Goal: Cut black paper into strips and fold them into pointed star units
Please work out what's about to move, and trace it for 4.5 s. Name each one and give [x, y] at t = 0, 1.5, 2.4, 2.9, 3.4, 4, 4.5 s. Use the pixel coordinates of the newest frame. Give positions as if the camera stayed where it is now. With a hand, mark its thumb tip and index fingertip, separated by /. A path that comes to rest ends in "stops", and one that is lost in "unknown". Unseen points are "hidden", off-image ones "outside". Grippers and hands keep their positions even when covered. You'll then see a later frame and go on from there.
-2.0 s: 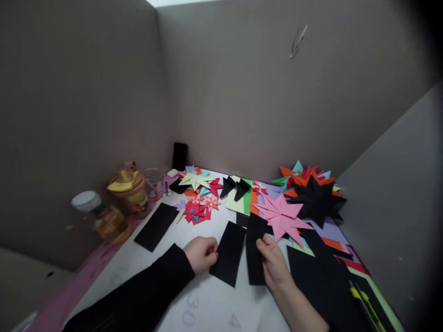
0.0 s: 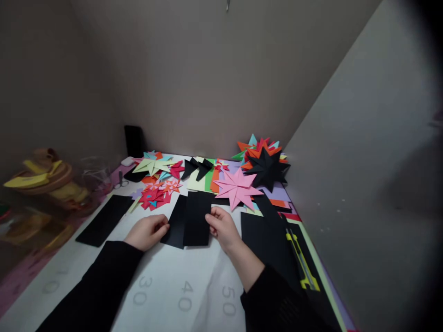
stack of black paper strips: [198, 219] [188, 226] [193, 214] [192, 218] [196, 222] [193, 220] [181, 241]
left hand: [169, 227]/[165, 231] [106, 234]/[89, 226] [175, 223]/[179, 210] [181, 217]/[187, 213] [186, 228]/[185, 235] [185, 225]/[183, 233] [174, 220]/[180, 201]
right hand: [206, 215]/[212, 219] [197, 227]/[206, 227] [203, 217]/[200, 217] [203, 218]/[197, 216] [204, 219]/[198, 218] [201, 222]/[196, 222] [189, 239]/[190, 245]

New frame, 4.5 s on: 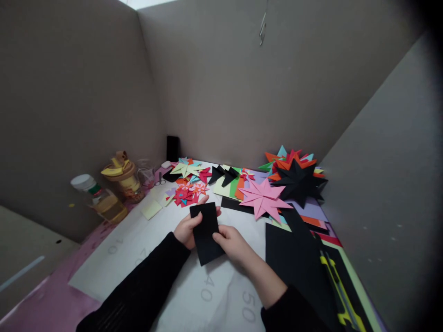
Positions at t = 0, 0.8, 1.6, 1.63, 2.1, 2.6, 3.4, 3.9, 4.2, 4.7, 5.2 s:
stack of black paper strips: [206, 233] [195, 222] [213, 212] [215, 210] [158, 195] [146, 210] [145, 209] [145, 209] [145, 209] [145, 209] hidden
stack of black paper strips: [295, 222] [295, 222] [295, 222] [295, 222] [295, 222] [295, 222] [296, 219] [318, 203] [316, 205] [216, 226] [145, 211]
left hand: [203, 213]/[208, 199] [185, 203]/[188, 194] [207, 217]/[206, 208] [209, 219]/[207, 213] [149, 206]/[150, 206] [134, 209]/[133, 207] [195, 228]/[199, 226] [196, 229]/[199, 226] [196, 228]/[199, 226] [211, 235]/[211, 221] [135, 211]/[137, 205]
right hand: [213, 234]/[213, 241] [206, 235]/[209, 239] [219, 222]/[224, 229] [221, 221]/[225, 229] [215, 229]/[215, 232] [210, 235]/[206, 234] [297, 212]/[305, 213] [326, 199]/[328, 194] [323, 201]/[326, 196] [220, 217]/[220, 215] [256, 246]/[254, 245]

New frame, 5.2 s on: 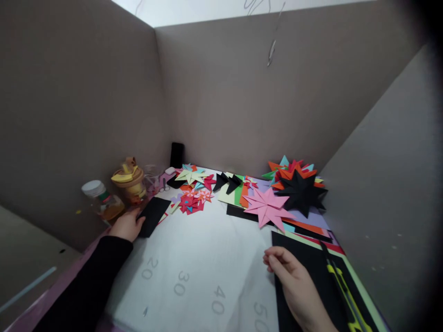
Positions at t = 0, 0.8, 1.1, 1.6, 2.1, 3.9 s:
large black paper sheet: [310, 272] [331, 331] outside [308, 323] [222, 209] [227, 220]
yellow and black utility knife: [342, 288] [337, 278] [338, 278] [353, 287] [336, 273] [336, 273]
left hand: [143, 216]/[144, 210] [304, 308]/[300, 287] outside/[322, 283] [272, 294]/[280, 275] [211, 215]/[208, 204] [205, 221]/[208, 209]
right hand: [270, 253]/[267, 253] [342, 294]/[349, 284] [343, 294]/[350, 284] [357, 299]/[360, 285] [307, 305]/[312, 277] [252, 219]/[251, 215]

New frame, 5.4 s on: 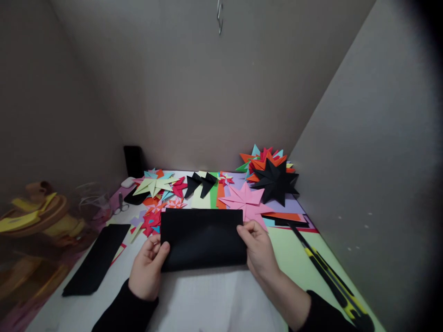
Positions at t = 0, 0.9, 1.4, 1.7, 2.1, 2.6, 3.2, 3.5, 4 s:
left hand: [172, 243]/[168, 237] [170, 246]/[174, 238] stops
right hand: [238, 225]/[247, 236] [236, 230]/[242, 223] stops

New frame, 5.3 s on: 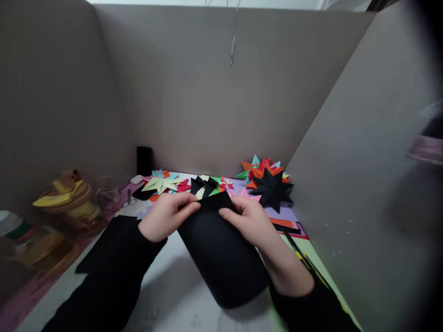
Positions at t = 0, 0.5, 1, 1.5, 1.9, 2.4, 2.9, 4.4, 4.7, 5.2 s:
large black paper sheet: [221, 251] [219, 236] [219, 235] [221, 231] [228, 229] [225, 228] [228, 216] [246, 197] [247, 197] [218, 214]
left hand: [201, 211]/[199, 212] [200, 193]/[193, 189] [199, 192]/[193, 190] [191, 188]/[193, 186] [197, 193]/[195, 201] [200, 197]/[191, 207] [207, 204]/[204, 205] [213, 219]/[213, 220] [211, 218]/[213, 213] [203, 201]/[201, 207]
right hand: [221, 212]/[221, 216] [224, 204]/[228, 210] [229, 200]/[230, 210] [232, 199]/[239, 210] [235, 198]/[242, 209] [237, 197]/[250, 209] [244, 193]/[243, 193] [267, 185]/[273, 194] [269, 185]/[273, 194] [238, 194]/[238, 194]

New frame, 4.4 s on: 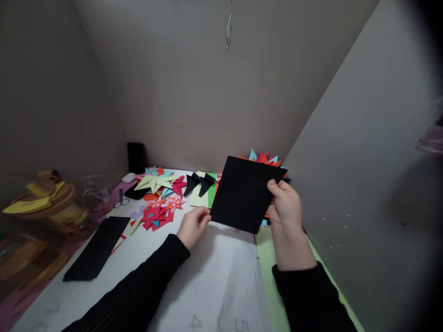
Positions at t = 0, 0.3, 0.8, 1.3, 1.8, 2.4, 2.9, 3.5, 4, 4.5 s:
large black paper sheet: [245, 194] [245, 194] [216, 213] [208, 213] [205, 213] [209, 219] [218, 218] [232, 204] [240, 198] [198, 206]
left hand: [210, 217]/[211, 218] [209, 216]/[211, 211] [200, 200]/[198, 206] [189, 191]/[186, 197] [181, 187]/[179, 189] [180, 184]/[180, 187] [195, 196]/[192, 199] [206, 209]/[204, 212] [206, 218]/[203, 223] [149, 203]/[148, 204]
right hand: [267, 181]/[273, 189] [269, 180]/[273, 190] [236, 191]/[237, 190] [226, 196]/[227, 200] [223, 200]/[225, 206] [226, 198]/[228, 205] [236, 193]/[239, 202] [254, 186]/[260, 197] [263, 183]/[268, 193] [227, 219]/[228, 218]

